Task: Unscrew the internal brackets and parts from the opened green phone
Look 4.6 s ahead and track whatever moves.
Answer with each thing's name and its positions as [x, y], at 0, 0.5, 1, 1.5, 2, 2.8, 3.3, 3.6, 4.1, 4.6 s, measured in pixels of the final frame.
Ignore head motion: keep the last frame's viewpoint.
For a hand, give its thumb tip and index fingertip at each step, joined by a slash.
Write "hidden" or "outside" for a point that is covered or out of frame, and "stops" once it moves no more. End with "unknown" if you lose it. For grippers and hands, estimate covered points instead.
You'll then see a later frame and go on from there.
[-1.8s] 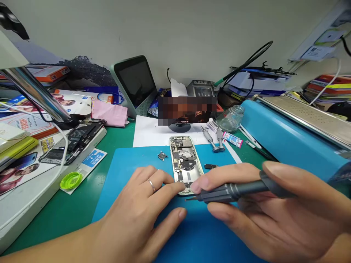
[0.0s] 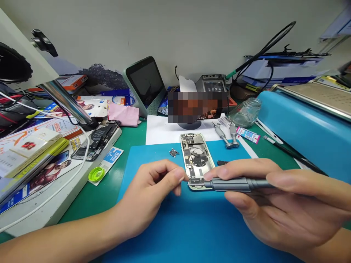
gray precision screwdriver: [241, 185] [237, 183] [235, 180] [234, 181] [234, 179] [235, 172] [236, 169] [235, 168] stops
left hand: [188, 166]/[181, 188] [191, 165]/[183, 188] [192, 165]/[182, 187] [192, 165]/[182, 188] [192, 165]/[183, 188] [186, 161]/[190, 187] [187, 168]/[185, 186] [188, 170]/[192, 180] [186, 168]/[185, 186] [187, 167]/[186, 186]
right hand: [224, 184]/[275, 171] [219, 183]/[261, 180] [219, 183]/[255, 180] [218, 183]/[256, 180] [218, 181]/[248, 175] [215, 176]/[246, 159] [217, 173]/[247, 153] [216, 173]/[245, 155] [215, 172]/[253, 153] [215, 172]/[252, 153]

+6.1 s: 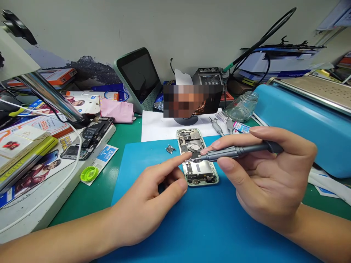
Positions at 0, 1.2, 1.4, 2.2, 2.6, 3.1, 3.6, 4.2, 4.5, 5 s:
gray precision screwdriver: [236, 151] [232, 133] [235, 140] [221, 154] [219, 154] [218, 157] [211, 163] [209, 162] [209, 162] [206, 163]
left hand: [188, 178]/[195, 155] [189, 207]/[197, 187] [191, 208]/[198, 184] [190, 206]/[195, 182] stops
right hand: [216, 159]/[259, 135] [225, 134]/[242, 108] [222, 146]/[244, 112] [210, 162]/[214, 131] [209, 161]/[210, 131] [209, 166]/[211, 133] [214, 170]/[211, 143] [209, 169]/[210, 144] [210, 170]/[212, 146] [206, 176]/[203, 150]

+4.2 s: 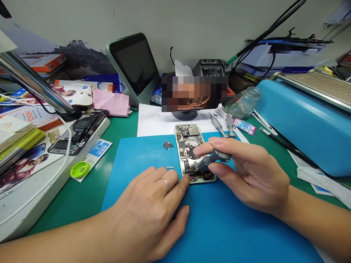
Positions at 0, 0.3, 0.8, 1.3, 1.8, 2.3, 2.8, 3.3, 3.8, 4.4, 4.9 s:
gray precision screwdriver: [210, 160] [209, 159] [206, 161] [206, 158] [208, 157] [208, 156] [205, 159] [206, 159] [213, 160] [218, 160] [220, 159]
right hand: [208, 167]/[212, 140] [209, 168]/[214, 143] [205, 173]/[205, 147] [210, 166]/[208, 143] [213, 164]/[207, 144] [213, 162]/[206, 143] [209, 167]/[205, 146] [206, 168]/[208, 144] [207, 170]/[222, 141] [211, 171]/[232, 140] [214, 169]/[239, 140]

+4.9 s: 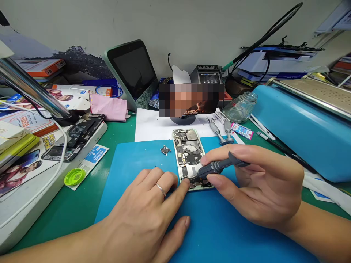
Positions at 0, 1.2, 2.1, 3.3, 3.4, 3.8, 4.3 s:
left hand: [185, 212]/[192, 182] [183, 207]/[192, 180] [178, 205]/[193, 180] [183, 207]/[191, 177] [182, 207]/[191, 177] [182, 205]/[191, 172] [180, 202]/[186, 167]
right hand: [211, 176]/[235, 149] [210, 171]/[232, 143] [209, 172]/[230, 144] [208, 172]/[224, 145] [208, 173]/[224, 146] [208, 172]/[226, 146] [207, 171]/[222, 142]

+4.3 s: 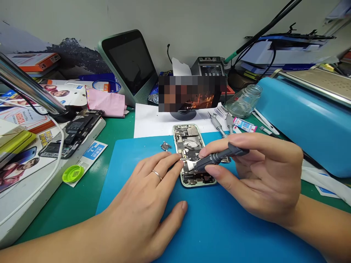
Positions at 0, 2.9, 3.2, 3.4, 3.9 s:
gray precision screwdriver: [216, 157] [204, 139] [207, 140] [210, 142] [215, 154]
right hand: [210, 167]/[228, 135] [203, 148]/[210, 118] [204, 145]/[213, 119] [206, 146]/[218, 118] [212, 167]/[232, 128]

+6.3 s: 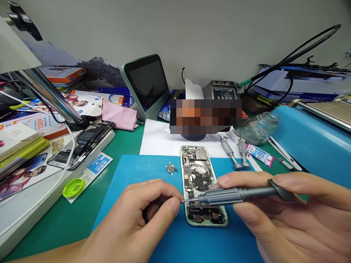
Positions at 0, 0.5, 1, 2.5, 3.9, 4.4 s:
gray precision screwdriver: [237, 194] [235, 192] [235, 188] [234, 186] [241, 180] [237, 183]
left hand: [180, 196]/[183, 212] [180, 196]/[182, 215] [175, 195]/[187, 200] [176, 198]/[186, 205] [181, 231]/[193, 227] [192, 244]/[195, 219]
right hand: [231, 198]/[269, 183] [230, 194]/[267, 181] [232, 194]/[270, 178] [227, 189]/[258, 174] [235, 182]/[278, 164] [228, 187]/[261, 172]

